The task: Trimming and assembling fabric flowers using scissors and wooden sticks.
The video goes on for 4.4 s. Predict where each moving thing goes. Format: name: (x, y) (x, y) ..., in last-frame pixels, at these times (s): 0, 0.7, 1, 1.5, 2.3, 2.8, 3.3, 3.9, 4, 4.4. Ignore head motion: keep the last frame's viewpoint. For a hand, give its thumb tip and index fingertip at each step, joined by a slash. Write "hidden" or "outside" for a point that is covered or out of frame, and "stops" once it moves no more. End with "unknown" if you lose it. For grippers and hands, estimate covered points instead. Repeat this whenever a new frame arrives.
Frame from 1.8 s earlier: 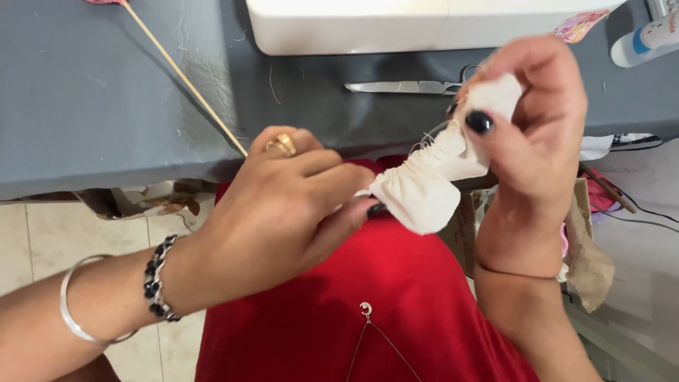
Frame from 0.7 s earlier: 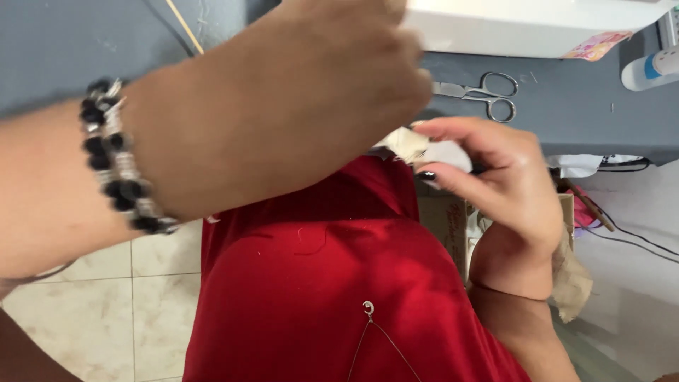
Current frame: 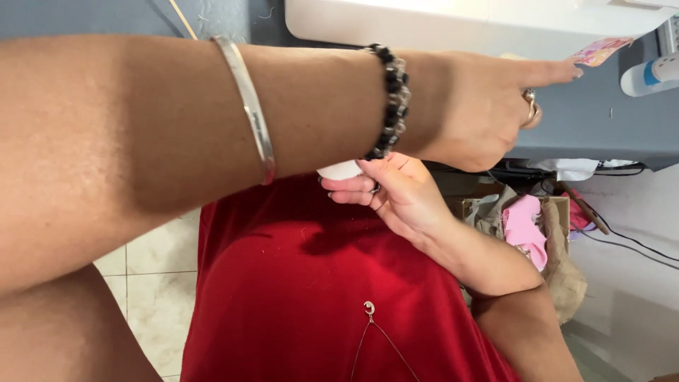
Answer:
gathered white fabric petal strip: (342, 170) (395, 120) (380, 105) (369, 97) (341, 88) (338, 83) (332, 86) (356, 102) stops
silver metal scissors: (448, 91) (448, 91) (448, 91) (448, 91) (448, 91) (448, 91) (448, 91) (460, 96) (479, 108) (504, 122)
left hand: (447, 137)/(443, 132) (336, 163)/(343, 151) (329, 161)/(330, 146) (326, 149)/(336, 131) (274, 74)/(260, 110) (288, 102)/(267, 131) (275, 105)/(273, 119) (282, 115)/(295, 153) (288, 118)/(305, 134) (275, 120)/(300, 123)
right hand: (361, 161)/(351, 176) (375, 175)/(365, 169) (373, 127)/(355, 128) (371, 115)/(352, 123) (328, 115)/(306, 119) (333, 114)/(309, 115) (354, 125)/(354, 116) (513, 115)/(505, 91) (529, 130)/(521, 96) (535, 154)/(533, 120)

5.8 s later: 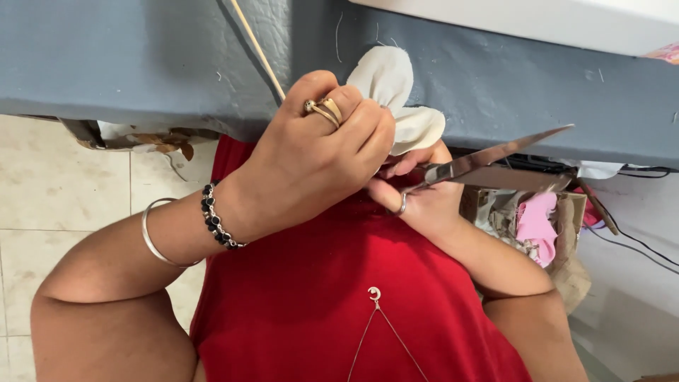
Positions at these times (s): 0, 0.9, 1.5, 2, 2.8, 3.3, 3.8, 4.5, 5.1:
gathered white fabric petal strip: (398, 106) (421, 57) (441, 76) (474, 84) (485, 80) (474, 74) (470, 76) (465, 74) (464, 73)
silver metal scissors: (462, 169) (508, 93) (581, 154) (539, 82) (605, 96) stops
left hand: (366, 116)/(361, 132) (419, 129)/(445, 103) (436, 119)/(456, 109) (474, 175)/(512, 121) (500, 122)/(504, 119) (483, 130)/(512, 114) (480, 129)/(526, 113) (466, 123)/(488, 108) (492, 138)/(520, 106)
right hand: (370, 184)/(404, 174) (480, 120)/(525, 92) (479, 166)/(510, 161) (541, 99)/(567, 89) (536, 155)/(517, 155) (561, 111)/(560, 118) (515, 133)/(538, 124) (533, 112)/(551, 91) (544, 121)/(559, 93)

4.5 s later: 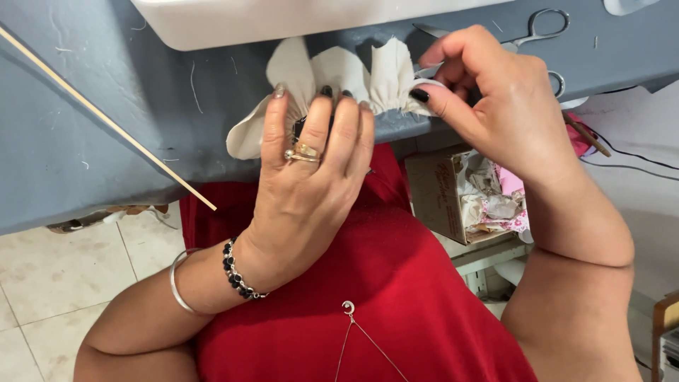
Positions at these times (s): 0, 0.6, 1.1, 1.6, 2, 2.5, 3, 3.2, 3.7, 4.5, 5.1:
gathered white fabric petal strip: (334, 80) (331, 79) (324, 77) (323, 75) (322, 74) (320, 74) stops
left hand: (343, 133)/(363, 110) (378, 137)/(394, 98) (378, 128)/(397, 95) (370, 134)/(391, 96) (380, 141)/(389, 130) (380, 134)/(383, 126) (375, 127)/(383, 123) (376, 131)/(389, 116) (383, 124)/(388, 116) stops
right hand: (425, 91)/(432, 66) (432, 100)/(435, 68) (429, 106)/(421, 105) (431, 96)/(427, 93) (452, 91)/(428, 95) (407, 89)/(411, 97) (506, 142)/(508, 152) (469, 124)/(469, 119) (416, 95)/(415, 90) (412, 86)/(415, 91) (409, 84)/(413, 84)

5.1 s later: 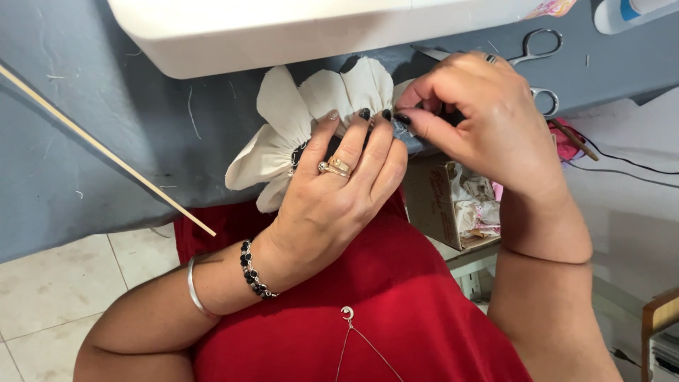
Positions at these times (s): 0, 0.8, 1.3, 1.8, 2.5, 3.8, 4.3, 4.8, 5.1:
gathered white fabric petal strip: (321, 95) (323, 95) (323, 95) (324, 96) (322, 95) (348, 86) (343, 109) (319, 124) (309, 127)
silver metal scissors: (500, 68) (500, 68) (500, 68) (500, 68) (500, 68) (506, 71) (513, 71) (511, 135) (508, 212)
left hand: (387, 151)/(391, 142) (388, 152)/(397, 128) (387, 144)/(396, 125) (386, 149)/(398, 126) (389, 149)/(398, 123) (381, 137)/(387, 151) (313, 226)/(309, 225) (276, 200)/(285, 201) (247, 199)/(256, 195)
right hand: (410, 108)/(414, 109) (409, 111)/(424, 109) (431, 106)/(442, 111) (417, 103)/(427, 113) (424, 108)/(433, 119) (553, 111)/(534, 73) (553, 93)/(544, 45) unknown

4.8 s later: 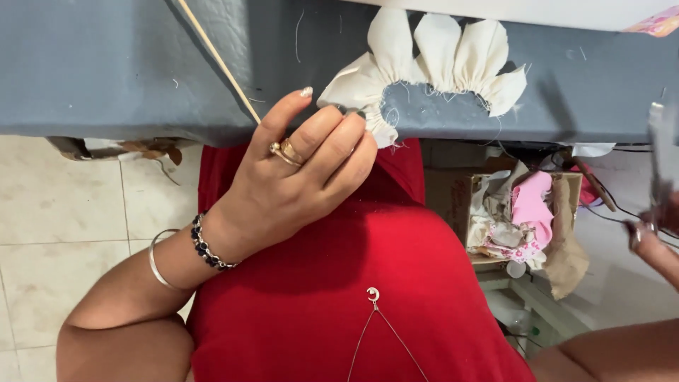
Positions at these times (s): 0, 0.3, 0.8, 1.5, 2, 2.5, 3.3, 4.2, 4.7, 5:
gathered white fabric petal strip: (422, 69) (414, 68) (365, 37) (362, 36) (363, 35) (367, 35) (384, 60) stops
silver metal scissors: (585, 132) (594, 182) (412, 39) (409, 30) (414, 28) (416, 24) (391, 167) (393, 167) (407, 179) (396, 179)
left hand: (355, 136)/(363, 139) (332, 126)/(343, 124) (255, 71)/(255, 91) (282, 142)/(287, 158) (313, 106)/(312, 111) (245, 77)/(282, 95) (313, 130)/(276, 133) (223, 110)/(257, 134) (223, 108)/(254, 134) (223, 106)/(257, 126)

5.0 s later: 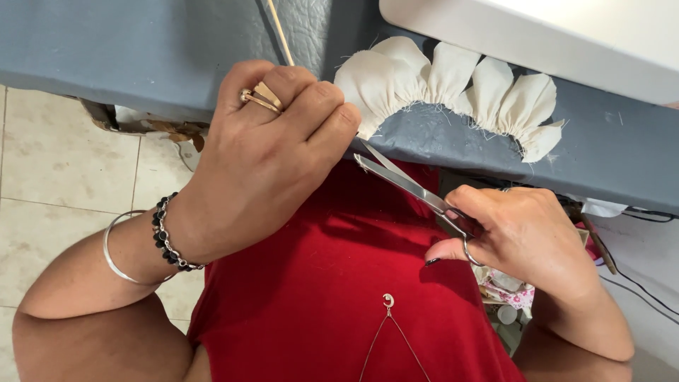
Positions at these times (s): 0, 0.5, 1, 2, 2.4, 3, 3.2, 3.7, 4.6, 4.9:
gathered white fabric petal strip: (448, 85) (448, 85) (448, 85) (450, 84) (450, 84) (462, 89) (441, 80) (423, 82) (429, 71) (430, 75)
silver metal scissors: (431, 199) (445, 190) (450, 177) (466, 185) (548, 206) (553, 228) (555, 244) (574, 209) (640, 180) (545, 223)
left hand: (307, 101)/(332, 125) (310, 105)/(331, 130) (331, 104)/(349, 122) (300, 64)/(310, 86) outside (408, 90)/(409, 98) (386, 58)/(390, 77) (475, 136)/(480, 134) (503, 129)/(500, 123) (526, 128)/(506, 141)
right hand: (427, 258)/(469, 218) (445, 236)/(487, 205) (455, 217)/(515, 204) (469, 249)/(523, 202) (521, 283)/(553, 241) (554, 301)/(546, 265) (562, 317)/(544, 273) (505, 251)/(529, 212) (558, 247)/(587, 211) (547, 306)/(559, 267)

